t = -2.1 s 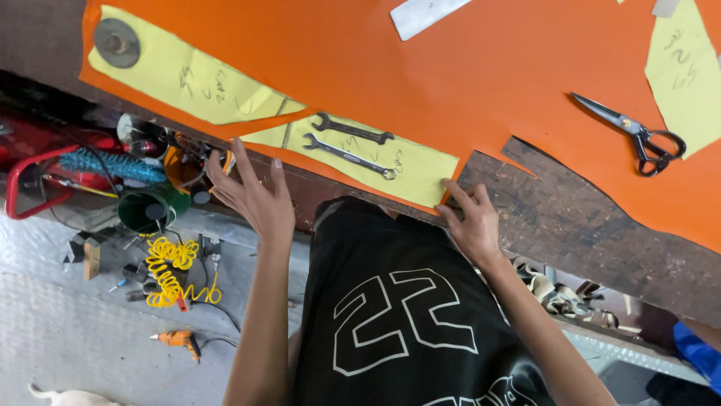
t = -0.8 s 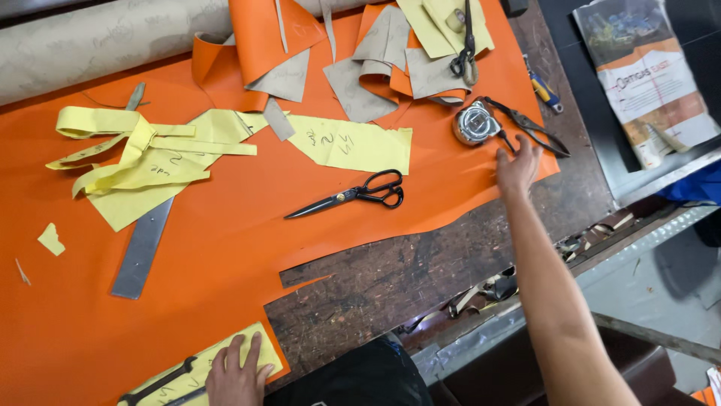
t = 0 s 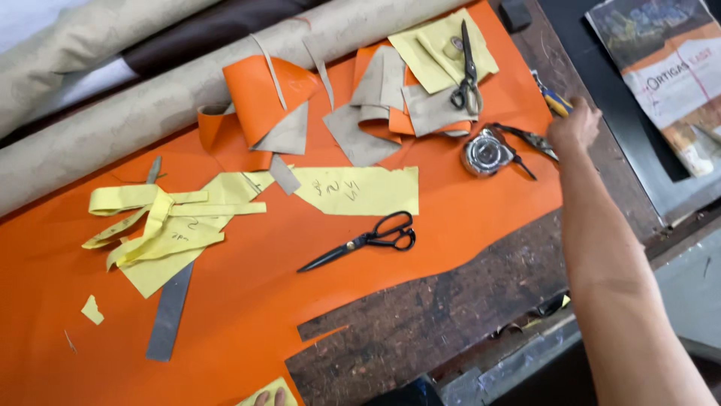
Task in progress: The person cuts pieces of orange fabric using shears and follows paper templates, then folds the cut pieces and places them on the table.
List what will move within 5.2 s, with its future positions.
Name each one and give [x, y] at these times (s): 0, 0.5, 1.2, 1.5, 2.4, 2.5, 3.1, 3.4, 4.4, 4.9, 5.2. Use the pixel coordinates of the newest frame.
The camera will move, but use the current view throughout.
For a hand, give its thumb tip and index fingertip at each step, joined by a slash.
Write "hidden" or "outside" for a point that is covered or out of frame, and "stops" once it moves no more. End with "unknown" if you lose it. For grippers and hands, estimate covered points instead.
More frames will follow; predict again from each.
left hand: [297, 395]/[287, 366] [291, 395]/[278, 361] [265, 375]/[251, 358] outside outside outside outside outside outside outside outside

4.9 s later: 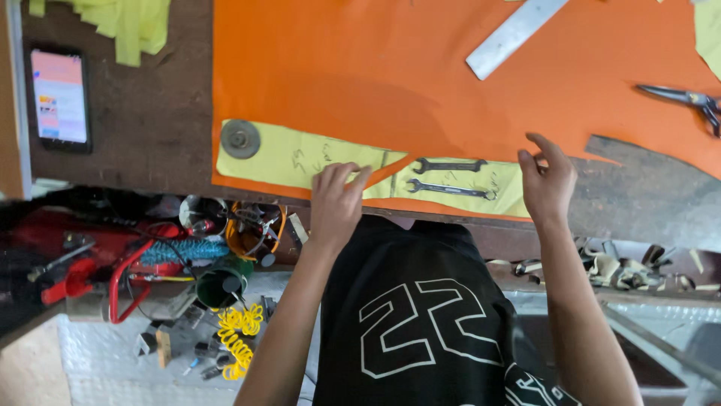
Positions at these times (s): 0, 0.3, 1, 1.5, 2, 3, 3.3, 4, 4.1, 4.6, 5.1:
yellow paper template with angled end: [300, 158] [300, 158] [300, 158] [317, 163] [315, 162] [322, 152] stops
left hand: [354, 187]/[364, 168] [375, 175]/[403, 155] [324, 160]/[330, 142] [269, 182]/[243, 169] [269, 183]/[232, 169] [511, 199]/[523, 185] [544, 208]/[560, 183] [538, 212]/[558, 185] [542, 222]/[560, 191] [552, 220]/[564, 186] [542, 224]/[557, 188]
right hand: [519, 155]/[527, 137] [555, 200]/[563, 183] [534, 177]/[542, 158] [406, 155]/[408, 140] [405, 155]/[409, 140] [591, 210]/[590, 206] [551, 205]/[566, 209] [658, 185]/[663, 173] [690, 169]/[695, 152] [715, 125]/[720, 108] [673, 162]/[673, 146]

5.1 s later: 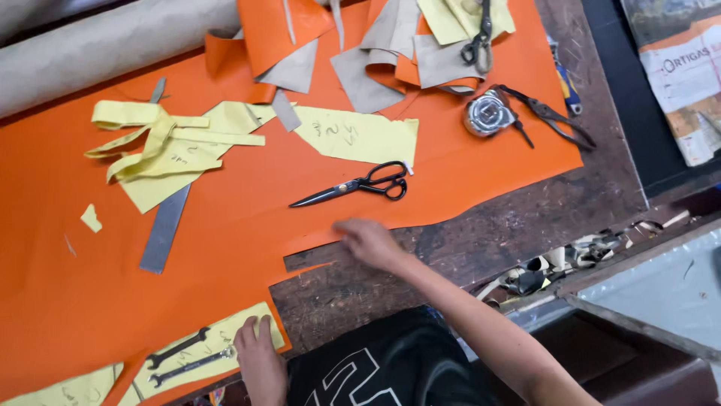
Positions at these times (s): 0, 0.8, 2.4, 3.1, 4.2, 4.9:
adjustable wrench with blue and yellow handle: [566, 82] [566, 82] [440, 189] [201, 369] [202, 366] [206, 364]
long silver combination wrench: [193, 365] [193, 365] [193, 365] [193, 365] [154, 397] [145, 402]
left hand: [271, 358]/[266, 319] [268, 318]/[270, 289] [259, 389]/[246, 371] [261, 396]/[248, 378] [171, 394]/[136, 404] outside
right hand: [346, 238]/[339, 223] [497, 71]/[527, 66] [399, 198]/[392, 180] [231, 370]/[212, 354] [231, 371]/[214, 357] [226, 368]/[218, 352]

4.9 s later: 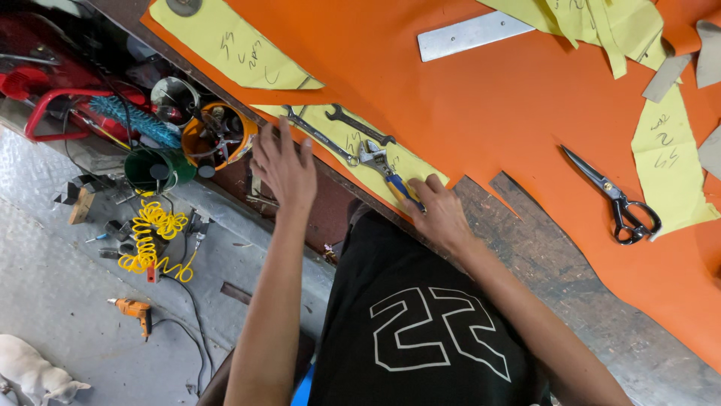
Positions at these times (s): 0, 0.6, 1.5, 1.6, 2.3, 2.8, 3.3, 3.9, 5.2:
black-handled tailor shears: [613, 193] [613, 193] [613, 193] [613, 193] [613, 193] [613, 193] [613, 193] [629, 177] [514, 208]
adjustable wrench with blue and yellow handle: [390, 175] [395, 180] [401, 175] [402, 177] [402, 164] stops
left hand: [311, 140]/[283, 115] [293, 136]/[267, 111] [343, 142]/[306, 112] [343, 142]/[306, 112] [404, 185]/[389, 159] [427, 196]/[408, 164] [415, 215]/[419, 201] [436, 198]/[444, 170] [434, 202]/[444, 171]
right hand: [407, 199]/[411, 180] [431, 188]/[441, 161] [408, 197]/[413, 175] [407, 198]/[412, 176] [455, 199]/[456, 185] [453, 206]/[455, 188] [573, 202]/[577, 191] [643, 223]/[657, 199] [551, 244]/[536, 229]

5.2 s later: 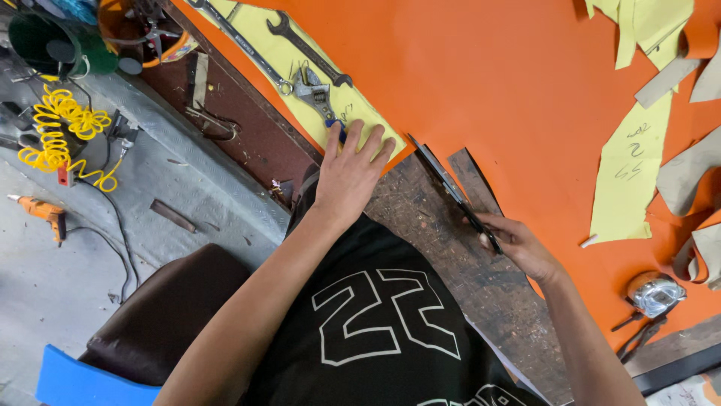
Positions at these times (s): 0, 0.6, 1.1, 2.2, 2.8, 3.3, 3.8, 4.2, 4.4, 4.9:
black-handled tailor shears: [455, 194] [455, 188] [448, 174] [469, 157] [429, 154] [424, 146] [423, 141] [417, 135] [412, 130] [403, 114]
left hand: [370, 172]/[388, 140] [374, 172]/[390, 142] [379, 171]/[390, 142] [400, 172]/[406, 148] [385, 184]/[396, 153] [386, 184]/[395, 159] [324, 89]/[313, 53] stops
right hand: [479, 239]/[471, 220] [478, 229]/[471, 211] [471, 215]/[464, 197] [493, 198]/[483, 184] [452, 194]/[446, 179] [444, 183]/[436, 171] [443, 178]/[438, 164] [435, 167]/[430, 153] [429, 164]/[427, 152] [423, 148]/[416, 139]

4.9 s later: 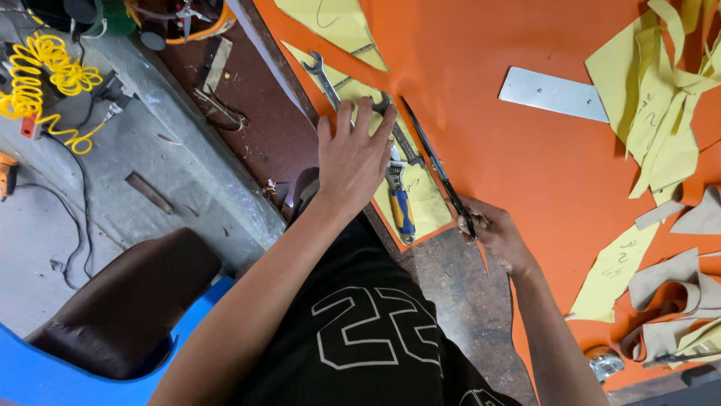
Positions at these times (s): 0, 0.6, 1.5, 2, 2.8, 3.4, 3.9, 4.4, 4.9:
black-handled tailor shears: [443, 176] [446, 170] [475, 126] [469, 123] [461, 119] [455, 115] [447, 114] [446, 112] [438, 109]
left hand: [389, 146]/[390, 110] [390, 145]/[389, 109] [386, 150]/[391, 109] [390, 150]/[392, 110] [346, 109]/[305, 58] [346, 110]/[303, 57] [344, 112]/[332, 59] [351, 115]/[320, 63] [355, 116]/[320, 63]
right hand: [460, 219]/[452, 205] [467, 216]/[460, 203] [527, 157]/[505, 139] [518, 155]/[497, 143] [506, 152]/[488, 139] [499, 145]/[481, 130] [492, 142]/[475, 129] [489, 140]/[473, 128] [480, 138]/[464, 129]

